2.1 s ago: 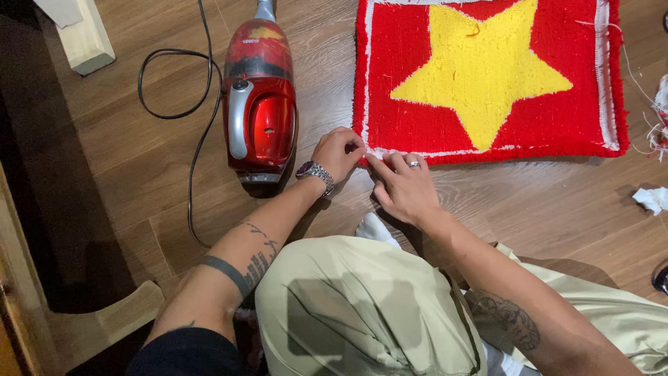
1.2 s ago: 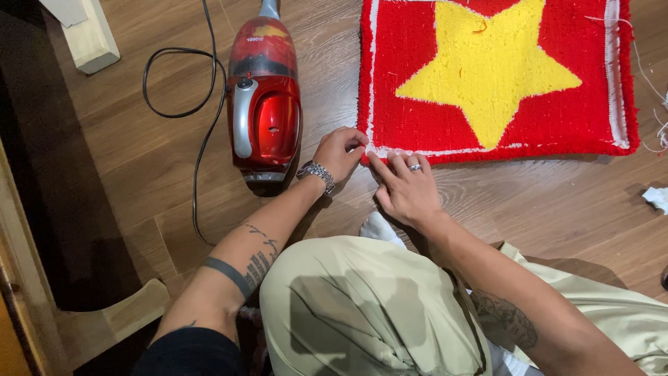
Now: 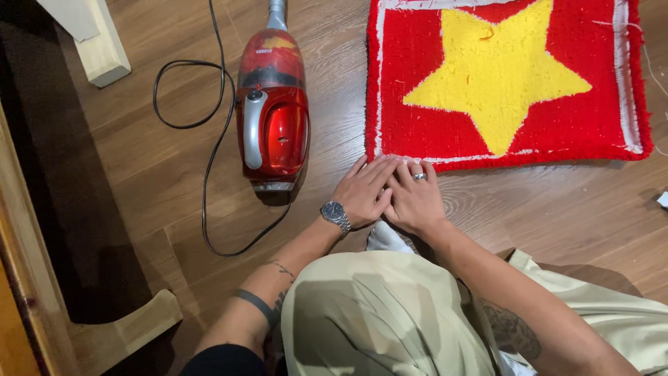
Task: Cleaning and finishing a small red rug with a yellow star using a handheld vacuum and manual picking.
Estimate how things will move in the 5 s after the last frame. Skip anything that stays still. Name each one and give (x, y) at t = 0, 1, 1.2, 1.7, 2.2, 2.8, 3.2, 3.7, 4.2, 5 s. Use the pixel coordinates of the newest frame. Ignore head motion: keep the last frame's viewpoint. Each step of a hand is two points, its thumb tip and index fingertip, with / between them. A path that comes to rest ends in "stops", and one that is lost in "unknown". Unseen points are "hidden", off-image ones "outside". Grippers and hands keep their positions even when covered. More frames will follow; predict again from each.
red rug with yellow star: (503, 75) (503, 75) (503, 75) (503, 75) (519, 86) (495, 96) (522, 73) (515, 73) stops
small yarn scrap: (487, 33) (487, 33) (487, 33) (487, 33) (487, 33) (487, 33) (487, 33) (485, 42) (467, 81) (420, 56)
left hand: (388, 192)/(397, 160) (408, 189)/(415, 156) (415, 187)/(420, 151) (405, 184)/(422, 151) (433, 127)/(403, 89) (387, 78)/(365, 77) (408, 52)/(403, 37) (422, 75)/(416, 47) (393, 89)/(395, 79) (419, 53)/(418, 58)
right hand: (384, 191)/(387, 172) (442, 177)/(452, 144) (450, 178)/(459, 149) (558, 183)/(579, 137) (635, 143)/(648, 111) (659, 66)/(660, 68) outside (485, 42)/(489, 42) (471, 82)/(471, 78) (430, 51)/(426, 49)

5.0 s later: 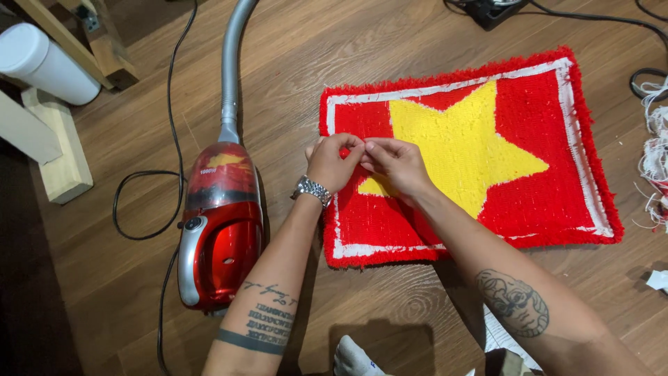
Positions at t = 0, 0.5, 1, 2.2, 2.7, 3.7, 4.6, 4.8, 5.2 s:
red rug with yellow star: (462, 159) (462, 159) (462, 159) (462, 159) (462, 159) (457, 164) (458, 172) (445, 193) (440, 194)
small yarn scrap: (364, 146) hidden hidden (645, 153) (652, 168) hidden hidden hidden hidden
left hand: (359, 148)/(360, 151) (381, 157)/(372, 139) (382, 162)/(373, 143) (412, 171)/(403, 150) (409, 169)/(397, 155) (325, 115)/(325, 119) (315, 225)/(330, 208) (317, 252)/(334, 242) (370, 248)/(381, 227)
right hand: (370, 146)/(368, 141) (425, 103)/(423, 102) (385, 109)/(383, 110) (661, 173)/(644, 156) (650, 176)/(649, 170) (562, 84)/(564, 93) (614, 199)/(596, 171) (591, 243)/(562, 217) (534, 251)/(520, 221)

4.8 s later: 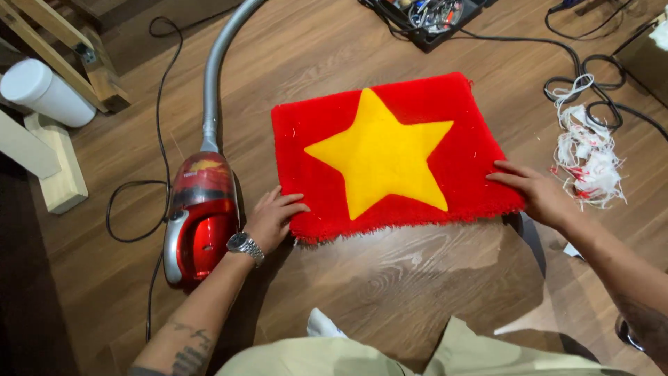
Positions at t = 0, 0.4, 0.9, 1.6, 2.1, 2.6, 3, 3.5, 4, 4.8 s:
red rug with yellow star: (386, 155) (383, 157) (378, 164) (378, 164) (378, 164) (378, 164) (378, 164) (378, 164) (387, 177) (385, 172)
left hand: (289, 219)/(304, 210) (335, 214)/(343, 196) (395, 223)/(406, 200) (382, 234)/(383, 201) (327, 222)/(316, 193) (325, 236)/(326, 225) (306, 138)/(297, 119) (313, 145)/(312, 127) (311, 152)/(296, 143) (304, 140)/(287, 138)
right hand: (516, 197)/(491, 176) (470, 206)/(457, 182) (440, 225)/(438, 183) (391, 252)/(390, 209) (377, 243)/(381, 209) (279, 195)/(275, 174) (288, 208)/(297, 200) (326, 137)/(323, 123) (326, 139)/(325, 127) (321, 137)/(317, 122)

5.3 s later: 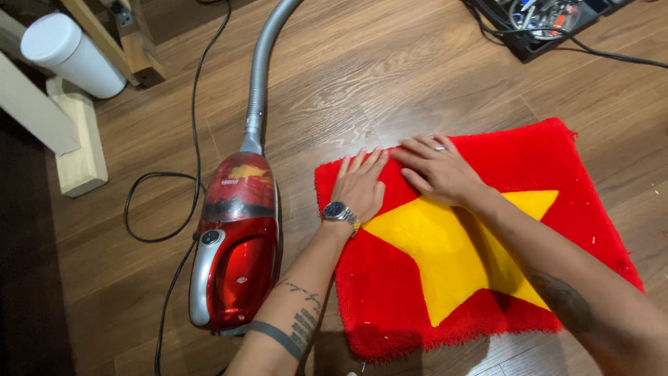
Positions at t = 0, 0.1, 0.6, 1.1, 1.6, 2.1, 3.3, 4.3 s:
left hand: (376, 183)/(386, 152) (392, 184)/(384, 155) (464, 183)/(459, 152) (479, 157)/(470, 136) (485, 151)/(474, 132) (487, 159)/(480, 145) (511, 164)/(498, 142) (469, 166)/(453, 149)
right hand: (404, 173)/(393, 153) (436, 170)/(435, 137) (469, 182)/(470, 149) (508, 167)/(515, 141) (519, 149)/(519, 123) (541, 149)/(552, 148) (541, 159)/(547, 147) (512, 170)/(499, 144)

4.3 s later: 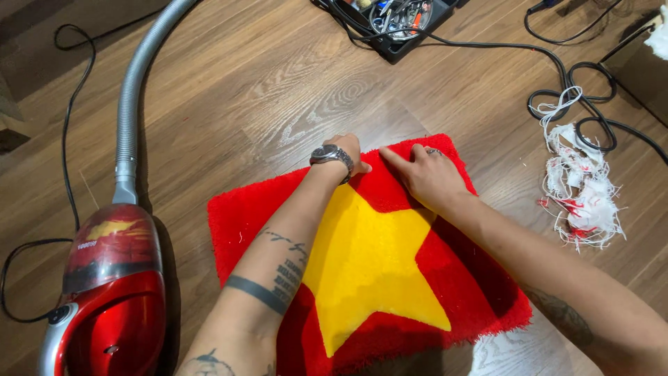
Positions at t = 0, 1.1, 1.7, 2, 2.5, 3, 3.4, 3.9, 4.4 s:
red yarn tuft: hidden hidden hidden hidden hidden hidden hidden (474, 164) (474, 185)
left hand: (366, 171)/(351, 156) (371, 164)/(358, 155) (335, 177)/(329, 171) (340, 177)/(327, 161) (336, 219)/(313, 178) (351, 201)/(325, 163) (461, 219)/(440, 171) (468, 225)/(444, 174) (456, 203)/(455, 179)
right hand: (403, 169)/(387, 146) (398, 178)/(380, 161) (390, 180)/(364, 167) (391, 183)/(364, 167) (394, 188)/(362, 166) (416, 178)/(430, 147) (468, 159)/(471, 133) (475, 164)/(475, 163) (475, 188)/(476, 178)

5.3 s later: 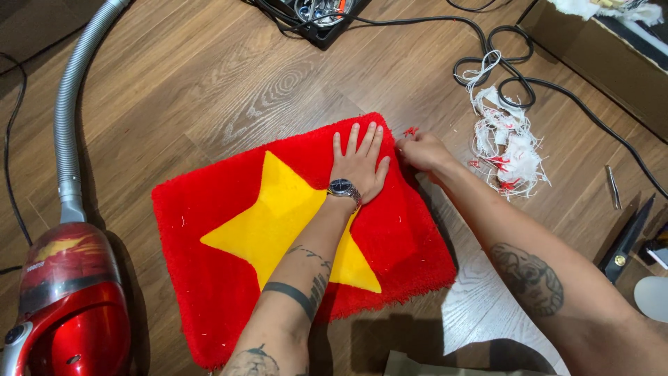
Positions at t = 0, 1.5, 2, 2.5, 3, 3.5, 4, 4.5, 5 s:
red rug with yellow star: (296, 232) (296, 232) (288, 236) (282, 243) (280, 248) (277, 267) (280, 273) (277, 293) (273, 290)
left hand: (386, 156)/(381, 129) (385, 168)/(379, 135) (384, 166)/(384, 138) (385, 168)/(390, 144) (398, 227)/(396, 189) (403, 229)/(410, 195) (407, 234)/(413, 200) (423, 292)/(436, 258) (425, 294)/(443, 267)
right hand: (396, 146)/(400, 152) (392, 132)/(394, 135) (393, 153)/(396, 161) (395, 190)/(408, 184) (398, 200)/(409, 196) (418, 231)/(423, 228) (424, 260)/(436, 259) (432, 274)/(453, 261) (434, 295)/(443, 290)

